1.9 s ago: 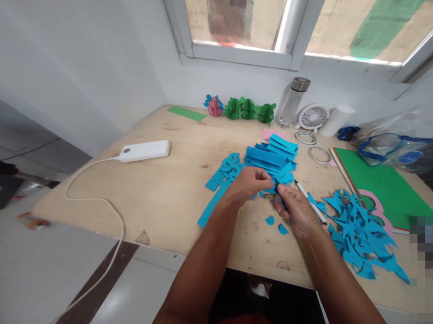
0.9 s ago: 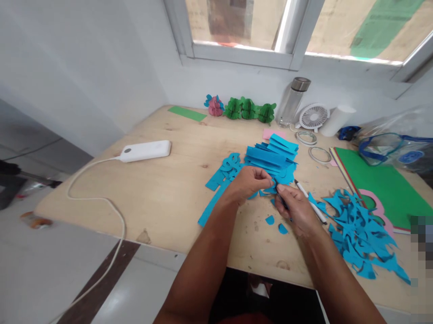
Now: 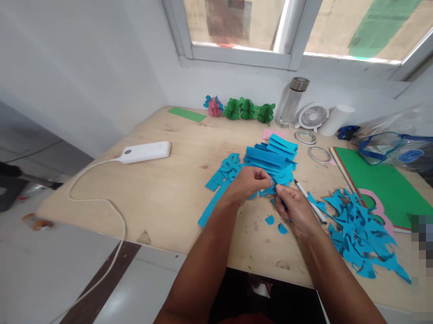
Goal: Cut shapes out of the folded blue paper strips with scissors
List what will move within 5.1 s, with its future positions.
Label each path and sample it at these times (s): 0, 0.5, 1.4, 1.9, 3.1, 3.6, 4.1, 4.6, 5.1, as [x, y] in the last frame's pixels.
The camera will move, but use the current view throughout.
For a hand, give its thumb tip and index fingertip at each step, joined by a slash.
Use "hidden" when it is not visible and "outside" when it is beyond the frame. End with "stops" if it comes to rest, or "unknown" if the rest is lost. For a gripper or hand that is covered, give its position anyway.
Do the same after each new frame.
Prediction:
black scissors: [279, 195] [281, 192] [287, 190] [300, 184] [281, 189] stops
folded blue paper piece with curved cutouts: [283, 175] [285, 173] [270, 179] [280, 175] [282, 170] [286, 170] stops
left hand: [275, 184]/[271, 185] [275, 183]/[270, 184] [267, 167]/[261, 170] [275, 171]/[267, 174] [278, 172]/[271, 174] [283, 174]/[274, 177] stops
right hand: [276, 185]/[281, 207] [279, 182]/[282, 205] [287, 180]/[281, 194] [287, 180]/[290, 188] [281, 181]/[272, 191] [282, 180]/[277, 195] [282, 180]/[277, 195] [283, 179]/[280, 199] [283, 181]/[275, 193]

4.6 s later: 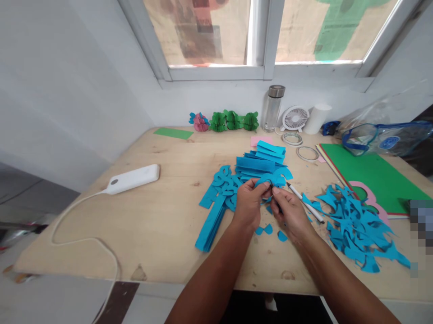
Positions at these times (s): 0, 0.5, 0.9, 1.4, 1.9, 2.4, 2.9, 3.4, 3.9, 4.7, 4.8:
black scissors: [274, 196] [274, 196] [273, 196] [295, 187] [287, 191] [276, 196] stops
folded blue paper piece with curved cutouts: [275, 176] [276, 177] [275, 176] [283, 182] [278, 172] stops
right hand: [273, 187]/[273, 206] [273, 188]/[268, 200] [272, 189]/[269, 200] [283, 185]/[284, 188] [287, 181]/[276, 189] [275, 186]/[269, 199] [275, 187]/[269, 199] stops

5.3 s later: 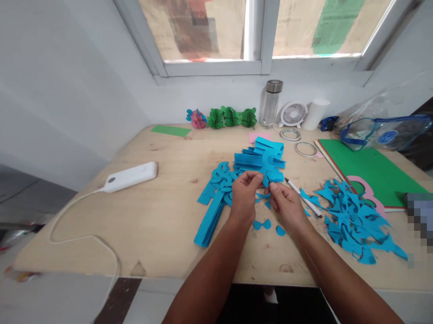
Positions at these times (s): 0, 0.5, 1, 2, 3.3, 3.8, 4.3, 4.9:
black scissors: hidden hidden hidden hidden [274, 195] [278, 194] [282, 202] [281, 205]
left hand: [265, 175]/[261, 178] [266, 176]/[263, 179] [267, 177]/[263, 181] [267, 175]/[263, 179] [266, 177]/[262, 181] [266, 178]/[264, 183] [270, 178]/[268, 183] [267, 178]/[264, 182]
right hand: [271, 184]/[267, 196] [272, 183]/[270, 198] [272, 182]/[275, 201] [271, 183]/[274, 202] [272, 182]/[273, 201] [275, 181]/[274, 200] [276, 182]/[274, 200] [275, 182]/[270, 196]

